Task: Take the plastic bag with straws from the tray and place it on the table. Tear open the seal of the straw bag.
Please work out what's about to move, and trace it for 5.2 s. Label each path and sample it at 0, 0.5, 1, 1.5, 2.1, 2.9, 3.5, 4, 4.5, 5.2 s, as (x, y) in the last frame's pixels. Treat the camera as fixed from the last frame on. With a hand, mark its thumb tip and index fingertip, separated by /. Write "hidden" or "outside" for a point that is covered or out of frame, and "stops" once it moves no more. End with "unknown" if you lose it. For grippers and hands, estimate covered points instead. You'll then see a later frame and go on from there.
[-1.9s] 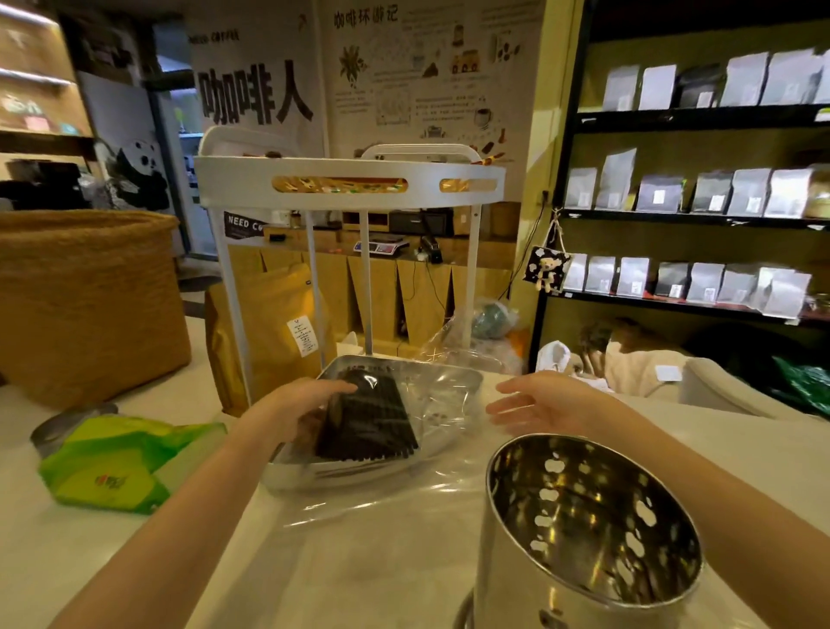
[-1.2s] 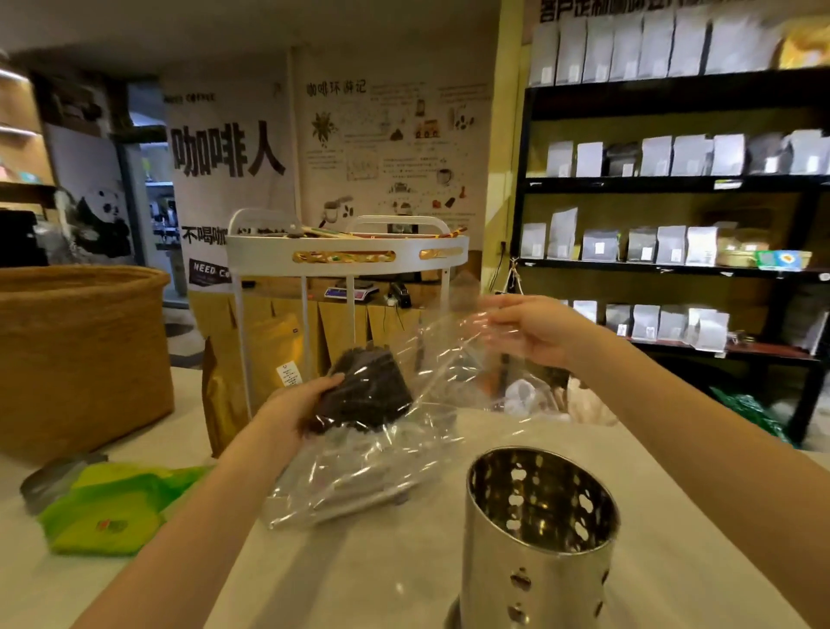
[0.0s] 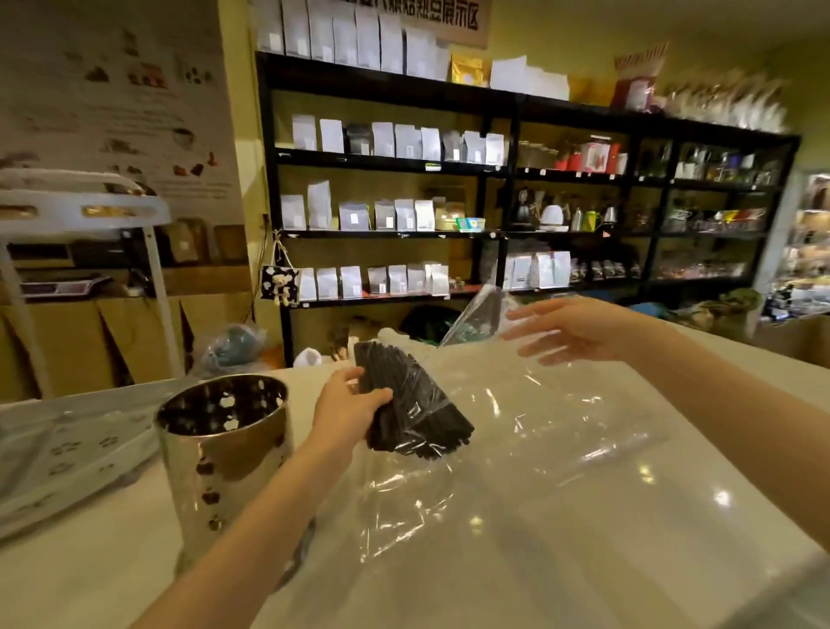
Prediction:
clear plastic bag: (486, 421) (471, 497) (458, 510) (460, 516) (463, 514) (474, 517) (471, 489) (485, 501) (474, 513) (477, 538)
bunch of black straws: (409, 402) (395, 479) (387, 479) stops
left hand: (390, 386)/(368, 367) (381, 468)/(349, 439) (370, 545)/(382, 523) (357, 611)/(381, 562) (355, 616)/(387, 558) (487, 587)/(507, 559) (497, 552)/(514, 502) (494, 557)/(514, 507) (553, 565)/(565, 516) (386, 518)/(355, 467)
right hand: (525, 329)/(508, 321) (508, 434)/(498, 424) (412, 561)/(396, 544) (384, 620)/(368, 583) (402, 578)/(399, 582) (495, 599)/(458, 558) (522, 555)/(509, 556) outside/(558, 625) outside (485, 458)/(520, 450)

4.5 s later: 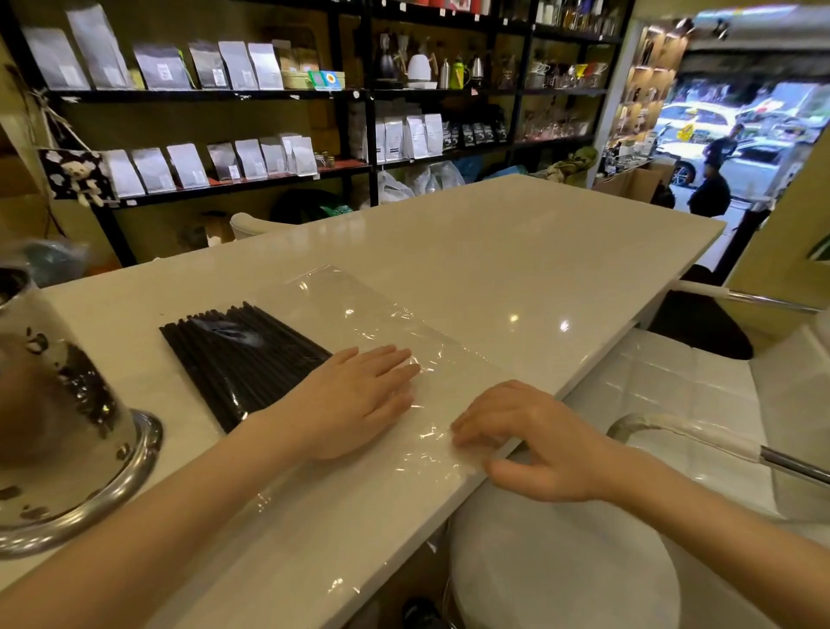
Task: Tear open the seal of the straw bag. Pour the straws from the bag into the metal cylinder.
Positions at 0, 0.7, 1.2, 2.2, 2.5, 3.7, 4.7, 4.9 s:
clear plastic bag: (340, 370) (354, 393) (363, 394) (355, 304) (361, 279) (44, 112) outside outside
bunch of black straws: (244, 361) (244, 361) (264, 363) (272, 327) (252, 342) outside outside outside
left hand: (414, 393)/(430, 352) (245, 399)/(198, 359) (254, 385)/(226, 356) (247, 340)/(288, 361) (191, 303)/(283, 308) outside outside outside
right hand: (479, 459)/(450, 444) (356, 320)/(392, 308) (354, 319)/(378, 311) (190, 120)/(221, 138) (133, 34)/(175, 62) outside outside outside

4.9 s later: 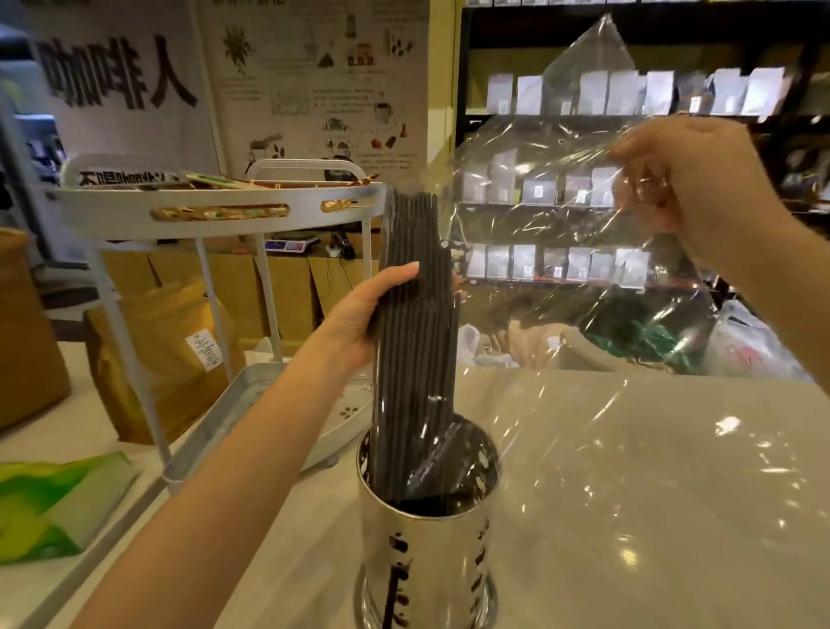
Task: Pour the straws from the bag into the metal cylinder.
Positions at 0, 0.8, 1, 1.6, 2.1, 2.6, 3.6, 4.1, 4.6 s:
clear plastic bag: (545, 279) (547, 289) (544, 272) (533, 247) (531, 237) (529, 214) (538, 171) (565, 168) hidden
bunch of black straws: (415, 344) (425, 347) (422, 331) (424, 302) (424, 320) (421, 352) (448, 446) stops
left hand: (422, 273)/(444, 276) (441, 284)/(446, 289) (439, 267)/(444, 267) (447, 263)/(436, 220) (443, 274)/(447, 242) (366, 157)/(426, 159) (368, 71)/(437, 97) (455, 257)/(500, 298) unknown
right hand: (611, 151)/(606, 167) (624, 154)/(612, 168) (637, 133)/(633, 141) (663, 127)/(659, 150) (643, 120)/(643, 141) (715, 58)/(704, 75) outside outside unknown

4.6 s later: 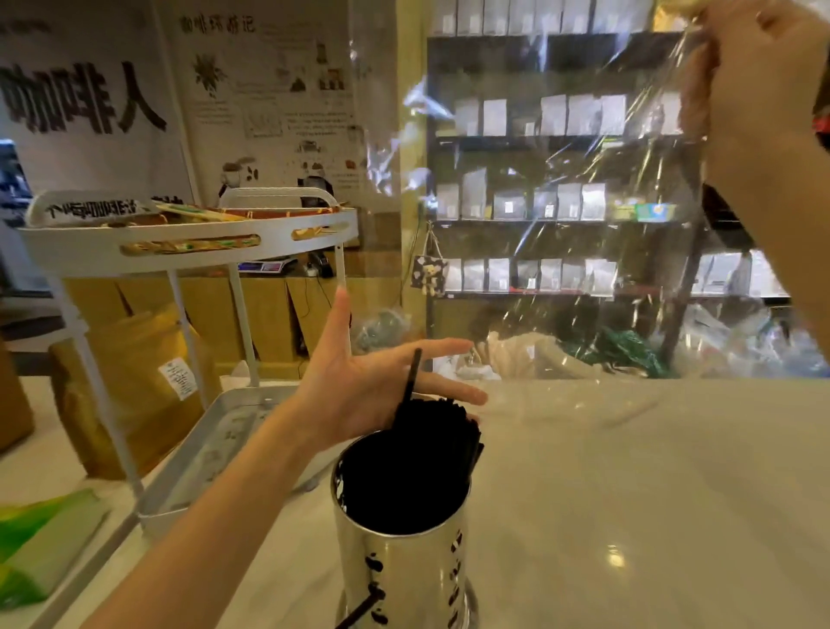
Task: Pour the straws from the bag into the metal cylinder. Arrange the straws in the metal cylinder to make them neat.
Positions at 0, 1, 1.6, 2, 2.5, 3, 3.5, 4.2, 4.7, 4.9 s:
clear plastic bag: hidden hidden hidden hidden hidden (604, 500) (591, 587) (614, 589) stops
single black straw: (355, 613) (355, 613) (355, 613) (355, 613) (355, 613) (355, 613) (355, 613) outside outside outside

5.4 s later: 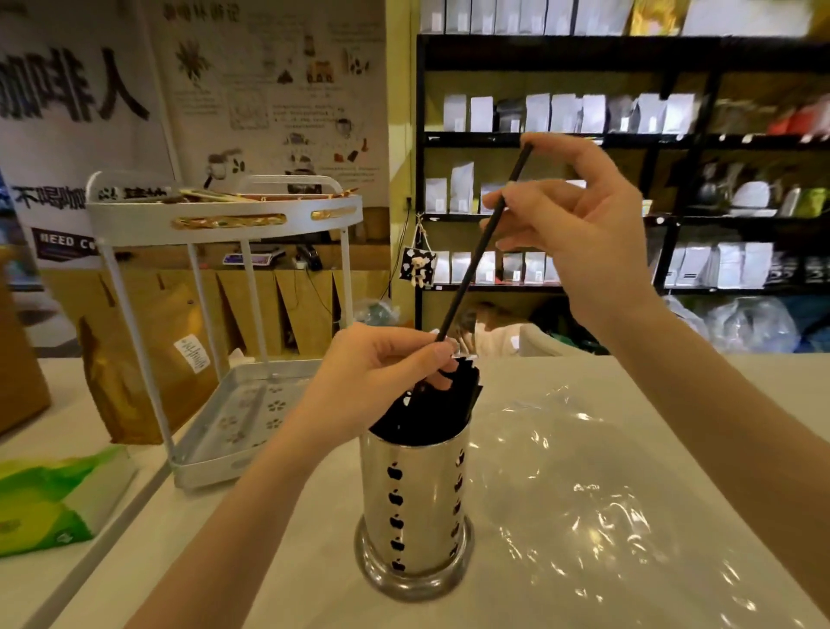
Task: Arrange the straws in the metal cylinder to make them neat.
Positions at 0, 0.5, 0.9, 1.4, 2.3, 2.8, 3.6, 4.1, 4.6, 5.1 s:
single black straw: (472, 268) (457, 279) (364, 231) (404, 284) hidden hidden hidden hidden hidden hidden
single black straw: hidden hidden hidden hidden hidden (442, 380) (450, 357) (407, 278) (295, 308) (389, 366)
left hand: (451, 349)/(466, 345) (419, 369)/(430, 338) (293, 182)/(292, 173) (414, 190)/(409, 148) (417, 365)/(433, 336) (424, 380)/(448, 364) (449, 391)/(459, 367) (343, 305)/(360, 288) (222, 258)/(255, 275) (408, 351)/(417, 356)
right hand: (509, 182)/(520, 138) (496, 212)/(505, 183) (468, 281)/(465, 283) (434, 322)/(423, 319) (451, 430)/(458, 314) (441, 400)/(439, 371) (454, 309)/(451, 306) (527, 212)/(524, 209) (478, 343)/(466, 338) (476, 384)/(467, 367)

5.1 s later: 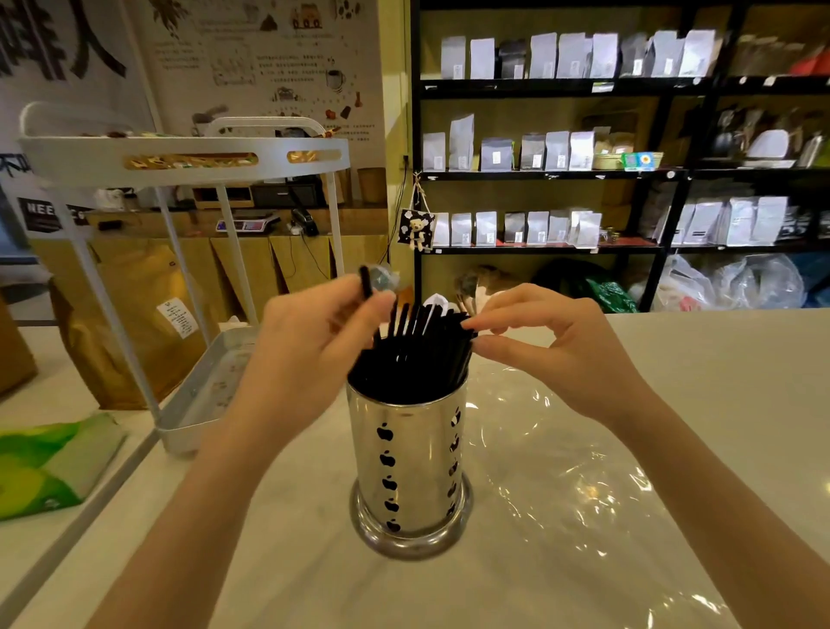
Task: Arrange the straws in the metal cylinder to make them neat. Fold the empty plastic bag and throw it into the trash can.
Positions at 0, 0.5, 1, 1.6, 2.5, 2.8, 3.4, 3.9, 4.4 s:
clear plastic bag: (571, 482) (571, 482) (571, 482) (571, 482) (571, 482) (571, 482) (607, 492) (608, 476) (625, 445)
bunch of black straws: (421, 357) (421, 357) (437, 346) (417, 343) (406, 355) (434, 364) stops
left hand: (393, 301)/(404, 307) (419, 356)/(433, 330) (435, 366)/(373, 238) (420, 336)/(437, 333) (427, 395)/(421, 280) (516, 360)/(514, 276) (549, 502)/(515, 449) (541, 462)/(514, 420) (555, 460)/(536, 407)
right hand: (471, 338)/(461, 319) (463, 340)/(455, 323) (449, 413)/(429, 295) (412, 344)/(393, 341) (399, 411)/(385, 340) (522, 368)/(495, 299) (644, 430)/(657, 414) (664, 441)/(682, 419) (706, 411)/(716, 388)

